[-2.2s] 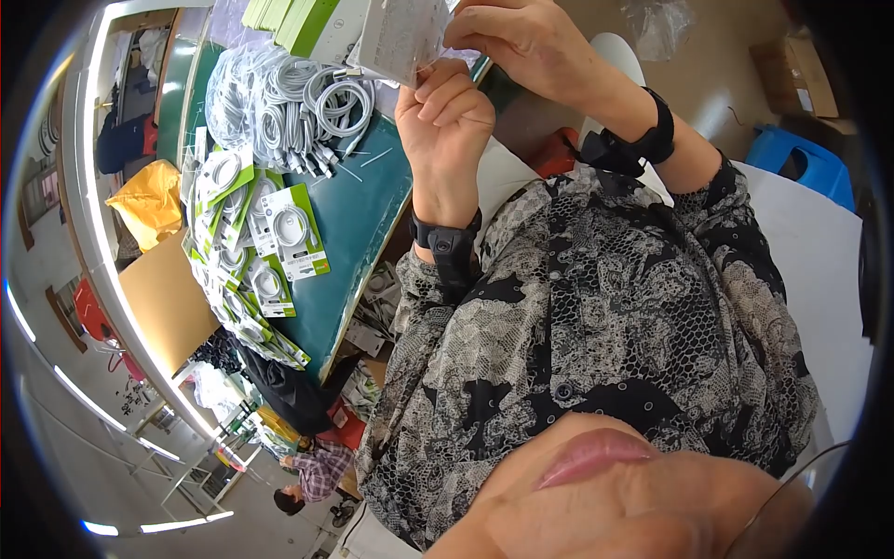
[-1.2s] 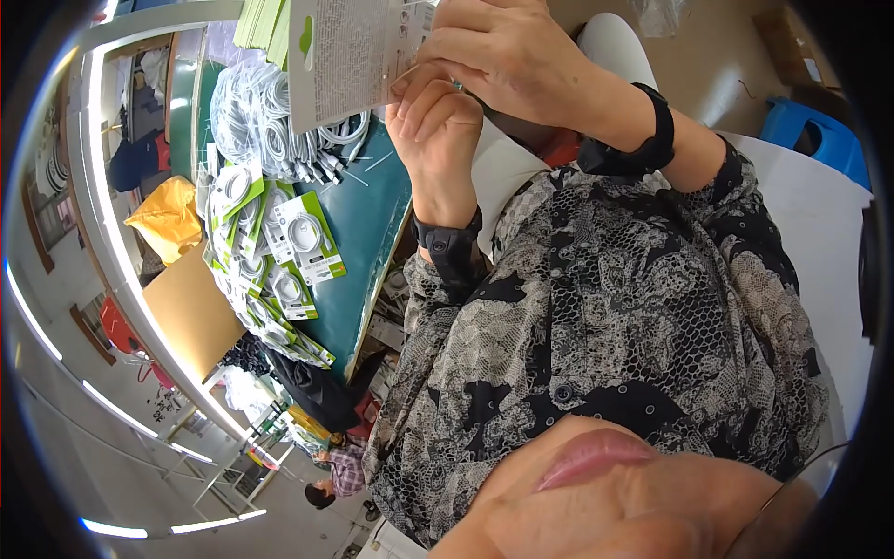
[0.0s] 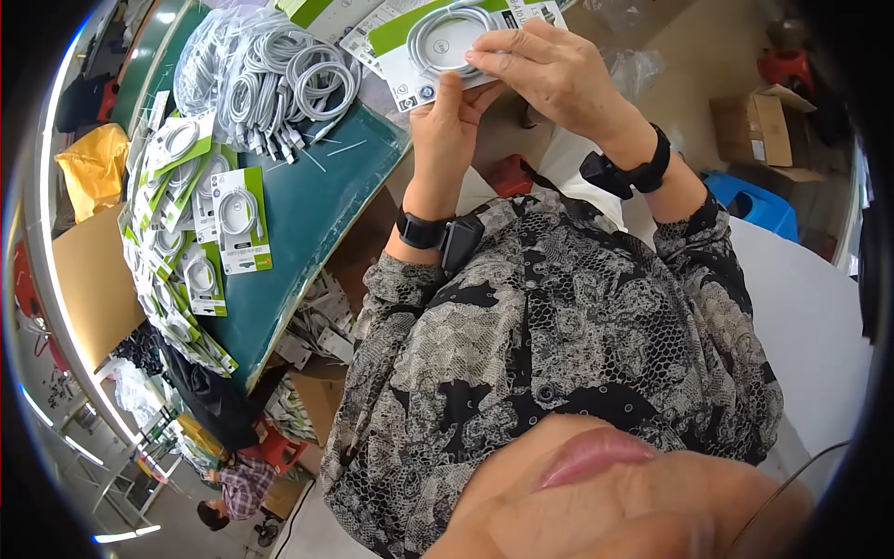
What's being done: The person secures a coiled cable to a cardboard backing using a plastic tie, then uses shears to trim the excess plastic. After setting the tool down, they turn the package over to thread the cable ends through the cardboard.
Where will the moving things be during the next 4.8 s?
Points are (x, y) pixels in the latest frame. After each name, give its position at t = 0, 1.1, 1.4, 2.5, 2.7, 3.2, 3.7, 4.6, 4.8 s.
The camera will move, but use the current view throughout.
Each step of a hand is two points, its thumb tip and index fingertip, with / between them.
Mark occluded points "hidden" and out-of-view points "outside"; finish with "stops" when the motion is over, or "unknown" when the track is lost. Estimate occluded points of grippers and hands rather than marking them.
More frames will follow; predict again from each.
green and white cardboard backing with coiled cable: (464, 38) (461, 31) (432, 37) (447, 39) (427, 38) (425, 40) (510, 48) (503, 49) (502, 55)
white plastic zip tie: (467, 61) (511, 62) (512, 63) (476, 73) (482, 68) (476, 68) (496, 105) (512, 86) (513, 88)
left hand: (436, 69)/(468, 51) (419, 57)/(451, 55) (441, 58)/(450, 64) (453, 65)/(457, 69) (449, 63)/(449, 65) (447, 67)/(446, 65) (459, 76)/(490, 70) (492, 84)/(497, 75) (498, 94)/(492, 84)
right hand: (510, 67)/(488, 54) (539, 63)/(541, 51) (547, 64)/(552, 57) (508, 63)/(510, 58) (517, 59)/(519, 55) (512, 60)/(512, 54) (521, 84)/(518, 63) (530, 106)/(523, 98) (528, 101)/(526, 93)

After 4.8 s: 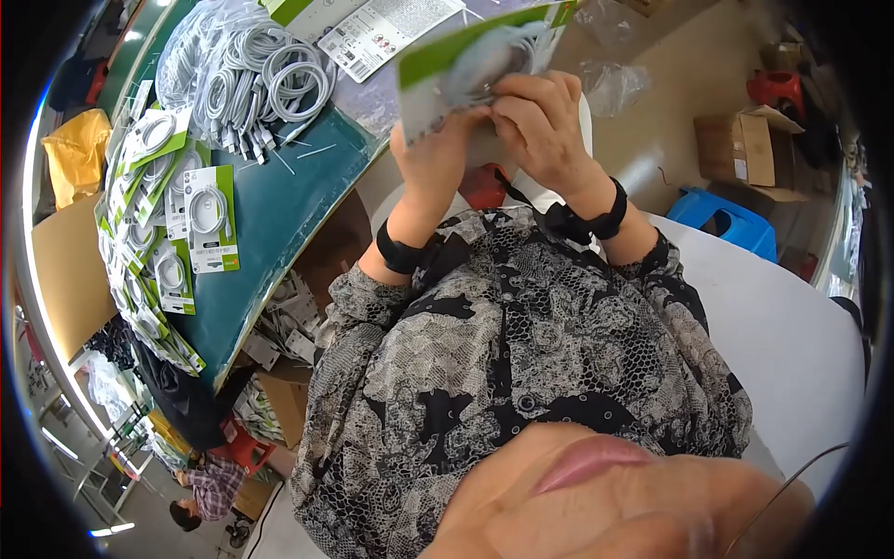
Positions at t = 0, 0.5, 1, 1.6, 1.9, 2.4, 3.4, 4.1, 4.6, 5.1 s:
green and white cardboard backing with coiled cable: (478, 63) (508, 95) (526, 111) (518, 118) (454, 77) (511, 113) (499, 100) (494, 109) (489, 117) (468, 94)
white plastic zip tie: (486, 98) hidden hidden hidden (489, 113) hidden hidden hidden hidden (465, 127)
left hand: (470, 104)/(465, 92) (474, 114)/(466, 85) (475, 116)/(474, 91) (484, 127)/(479, 100) (454, 110)/(442, 88) (494, 125)/(473, 95) (479, 129)/(473, 101) (474, 129)/(459, 105) (473, 137)/(451, 109) (458, 126)/(423, 99)
right hand: (501, 112)/(499, 104) (483, 133)/(483, 112) (469, 162)/(461, 130) (516, 148)/(513, 124) (511, 116)/(511, 99) (512, 108)/(516, 93) (498, 112)/(500, 87) (485, 124)/(488, 93) (493, 127)/(492, 106) (490, 119)/(482, 103)

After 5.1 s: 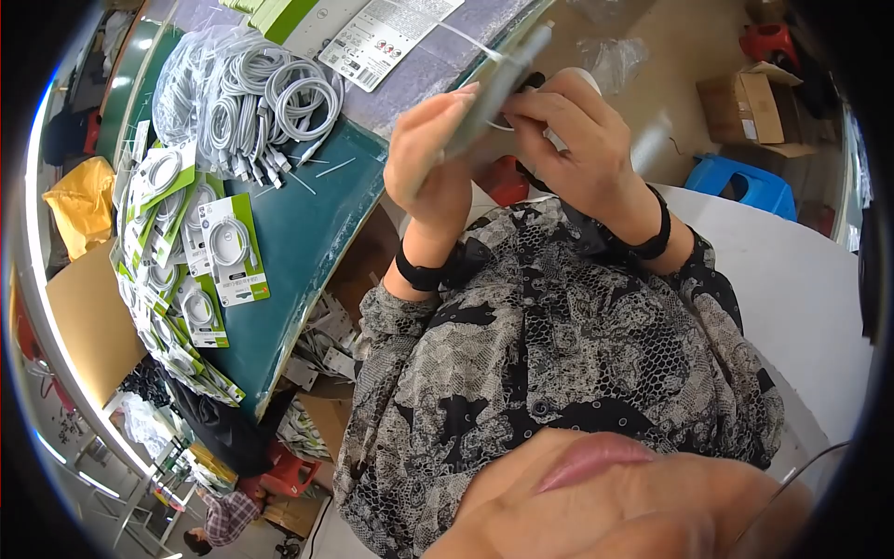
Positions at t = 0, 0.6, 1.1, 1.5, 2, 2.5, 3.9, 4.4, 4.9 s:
green and white cardboard backing with coiled cable: (496, 91) (434, 77) (440, 76) (446, 84) (522, 114) (460, 67) (486, 82) stops
white plastic zip tie: (499, 126) (482, 106) (481, 109) (484, 113) (480, 115) (478, 116) (490, 116) stops
left hand: (489, 125)/(450, 101) (463, 116)/(410, 84) (465, 119)/(413, 87) (465, 122)/(429, 97) (501, 134)/(481, 113) (440, 109)/(433, 84) (484, 117)/(490, 102) (456, 109)/(479, 88) (465, 113)/(466, 89)
right hand: (522, 114)/(514, 99) (504, 98)/(492, 86) (505, 103)/(493, 92) (506, 104)/(493, 90) (519, 116)/(519, 95) (535, 89)/(527, 70) (519, 120)/(503, 110) (523, 96)/(513, 90) (557, 97)/(548, 103)

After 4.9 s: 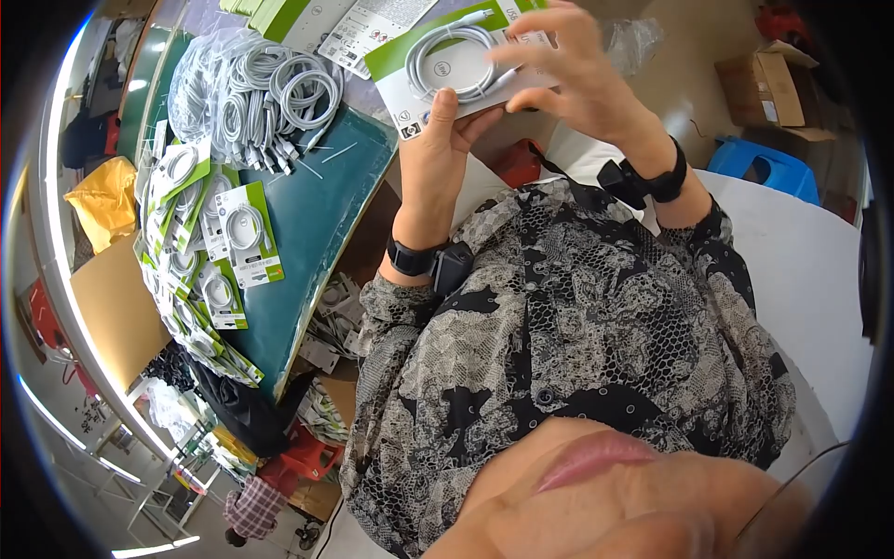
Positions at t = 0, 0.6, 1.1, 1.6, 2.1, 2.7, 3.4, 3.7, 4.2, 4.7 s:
green and white cardboard backing with coiled cable: (464, 61) (478, 56) (500, 61) (507, 89) (435, 44) (436, 50) (472, 64) (415, 59) (402, 85) (402, 52)
white plastic zip tie: (468, 96) (474, 95) (495, 99) hidden hidden hidden hidden hidden hidden hidden
left hand: (444, 91)/(449, 69) (435, 93)/(461, 81) (461, 96)/(478, 91) (458, 109)/(481, 87) (450, 74)/(448, 54) (468, 81)/(456, 55) (491, 88)/(482, 69) (444, 96)/(429, 74) (412, 118)/(394, 93) (417, 66)/(435, 52)
right hand: (526, 65)/(511, 70) (514, 102)/(504, 95) (508, 94)/(506, 73) (539, 31)/(524, 34) (500, 75)/(510, 59) (494, 71)/(499, 36) (494, 73)/(497, 40) outside outside (516, 40)/(496, 31)

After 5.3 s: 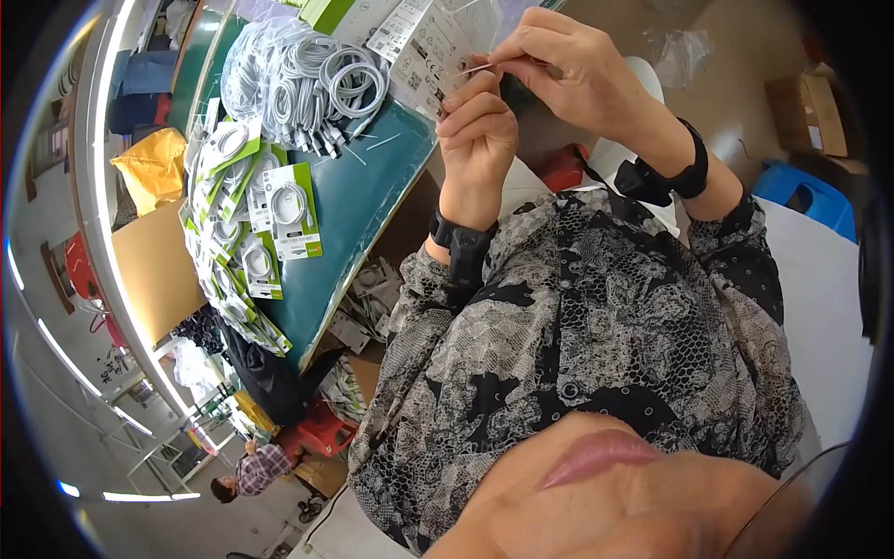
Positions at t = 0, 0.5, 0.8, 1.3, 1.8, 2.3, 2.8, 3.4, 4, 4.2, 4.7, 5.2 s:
green and white cardboard backing with coiled cable: (430, 61) (429, 63) (472, 40) (484, 37) (596, 92) (646, 155) (662, 190) (667, 198) (661, 186) (650, 175) (496, 35) (506, 42)
white plastic zip tie: hidden hidden hidden hidden outside (619, 10) (647, 31) (678, 48) (669, 53) (644, 40) (618, 31) (594, 24)
white plastic zip tie: (481, 68) (477, 73) (554, 54) (524, 81) hidden hidden hidden hidden hidden hidden (567, 103) (559, 95)
left hand: (458, 72)/(470, 57) (453, 73)/(465, 62) (461, 66)/(485, 46) (493, 69)/(482, 42) (524, 92)/(519, 68) (547, 112)/(554, 87) (570, 130)/(576, 108) (579, 144)/(590, 121) (576, 137)/(588, 113) (570, 134)/(577, 107) (529, 83)/(515, 61) (539, 92)/(519, 69)
right hand: (517, 59)/(516, 56) (512, 67)/(510, 63) (530, 50)/(512, 31) (556, 87)/(535, 81) (554, 106)/(561, 74) (647, 121)/(623, 46) (653, 150)/(633, 77) (660, 157)/(642, 95) (648, 144)/(632, 96) (650, 128)/(632, 86) (592, 98)/(597, 72) (579, 89)/(570, 79)

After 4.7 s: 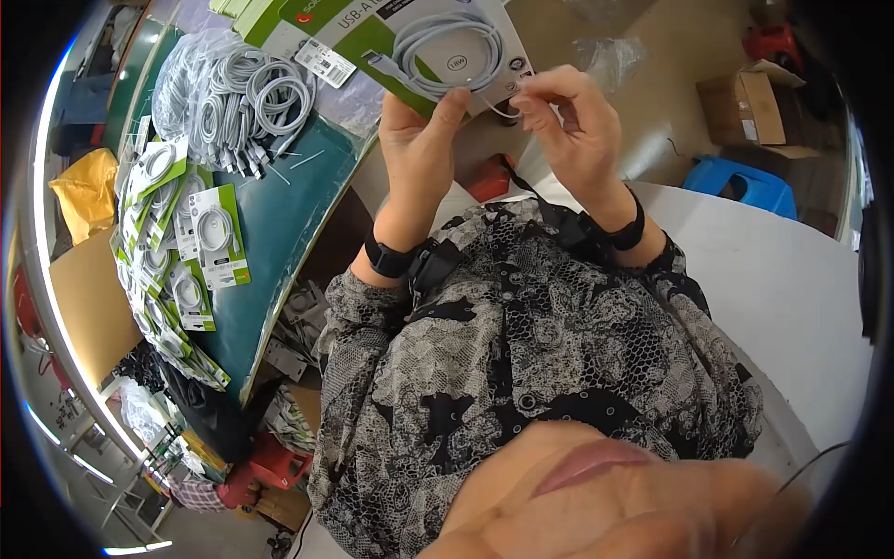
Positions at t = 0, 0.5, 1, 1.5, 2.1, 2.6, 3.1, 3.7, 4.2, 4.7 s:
green and white cardboard backing with coiled cable: (426, 42) (436, 50) (532, 74) (447, 72) (452, 69) (455, 72) (451, 85) (472, 126) (480, 133) (494, 144)
white plastic zip tie: (553, 34) (528, 29) (506, 25) hidden hidden hidden hidden hidden hidden hidden
white plastic zip tie: (496, 109) (488, 102) (492, 130) (488, 147) (477, 118) (480, 117) hidden hidden hidden hidden
left hand: (456, 90)/(443, 69) (466, 100)/(447, 77) (472, 111)/(470, 84) (465, 124)/(440, 78) (460, 113)/(441, 75) (451, 108)/(445, 83) (437, 107)/(433, 105) (444, 126)/(446, 144) (445, 127)/(452, 142) (468, 144)/(461, 159)
right hand: (522, 103)/(528, 77) (508, 95)/(499, 84) (499, 98)/(493, 83) (508, 88)/(491, 65) (504, 94)/(496, 73) (496, 120)/(483, 96) (510, 65)/(512, 40) (485, 111)/(489, 101) (478, 100)/(484, 87) (477, 121)/(487, 109)

